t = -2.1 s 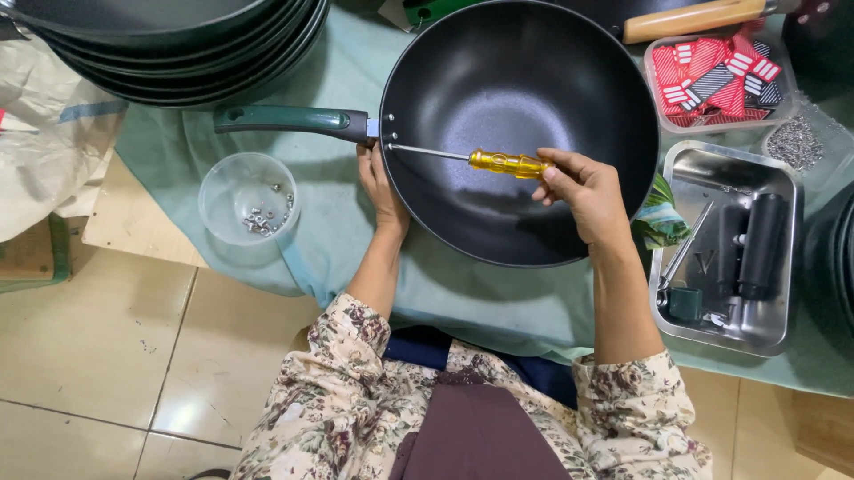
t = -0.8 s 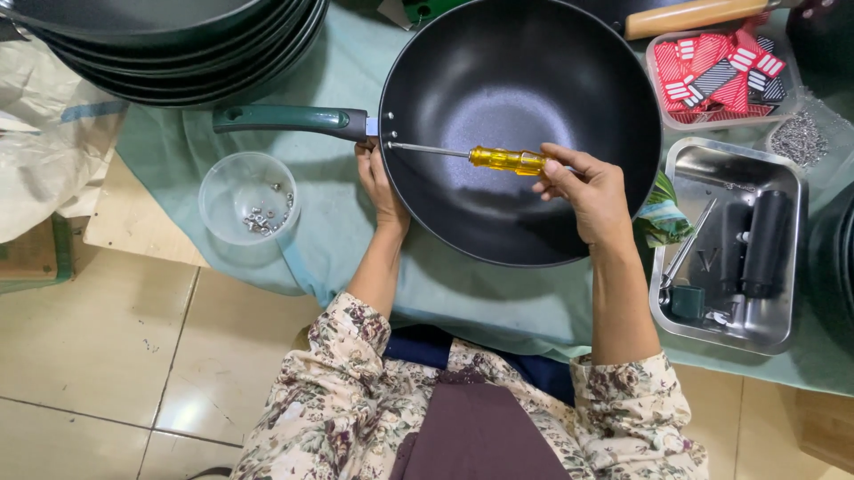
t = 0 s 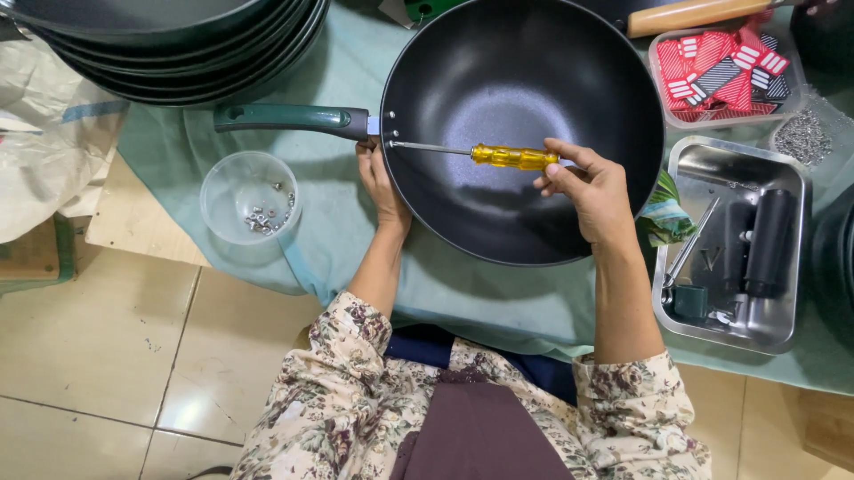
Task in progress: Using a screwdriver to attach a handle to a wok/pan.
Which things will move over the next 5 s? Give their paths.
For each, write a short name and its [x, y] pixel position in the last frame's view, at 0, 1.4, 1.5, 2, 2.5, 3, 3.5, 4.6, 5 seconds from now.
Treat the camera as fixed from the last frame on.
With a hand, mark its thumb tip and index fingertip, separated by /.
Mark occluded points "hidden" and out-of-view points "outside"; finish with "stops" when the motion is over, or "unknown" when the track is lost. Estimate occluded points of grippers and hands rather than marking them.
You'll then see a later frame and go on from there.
yellow-handled screwdriver: [486, 153] [490, 141] [489, 137] [492, 136] [495, 139] stops
right hand: [547, 166]/[548, 142] [557, 149]/[555, 120] [560, 140]/[555, 115] [566, 120]/[554, 125] [563, 131]/[560, 108] [565, 121]/[556, 121] [567, 133]/[564, 111] [568, 130]/[562, 118] [567, 137]/[562, 118]

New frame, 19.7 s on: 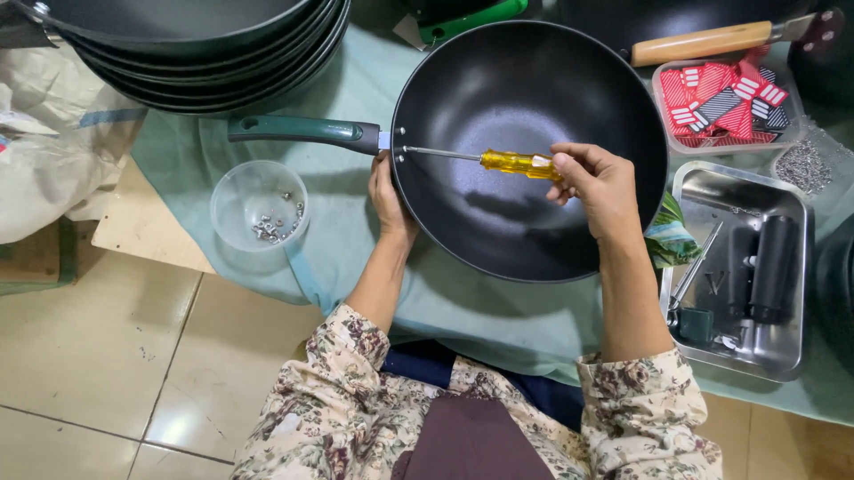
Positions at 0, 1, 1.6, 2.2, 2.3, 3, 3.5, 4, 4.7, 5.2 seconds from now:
yellow-handled screwdriver: [494, 160] [494, 156] [495, 155] [494, 155] [494, 158] [495, 159] [498, 151] [505, 130] [509, 142] [509, 143]
black wok with green handle: [530, 151] [529, 151] [529, 151] [531, 151] [531, 151] [532, 149] [533, 150] [539, 159] [543, 167] [545, 165]
left hand: [391, 156]/[403, 162] [390, 155]/[401, 160] [390, 156]/[402, 160] [391, 156]/[405, 158] [393, 155]/[405, 158] [393, 155]/[405, 156] [393, 149]/[402, 152] [408, 144]/[399, 139] [410, 146]/[404, 149] [411, 146]/[405, 152]
right hand: [556, 157]/[554, 147] [553, 161]/[555, 145] [553, 161]/[553, 141] [555, 161]/[553, 141] [554, 166]/[553, 145] [562, 151]/[552, 149] [553, 154]/[555, 137] [566, 124]/[568, 106] [568, 136]/[572, 119] [570, 135]/[572, 119]

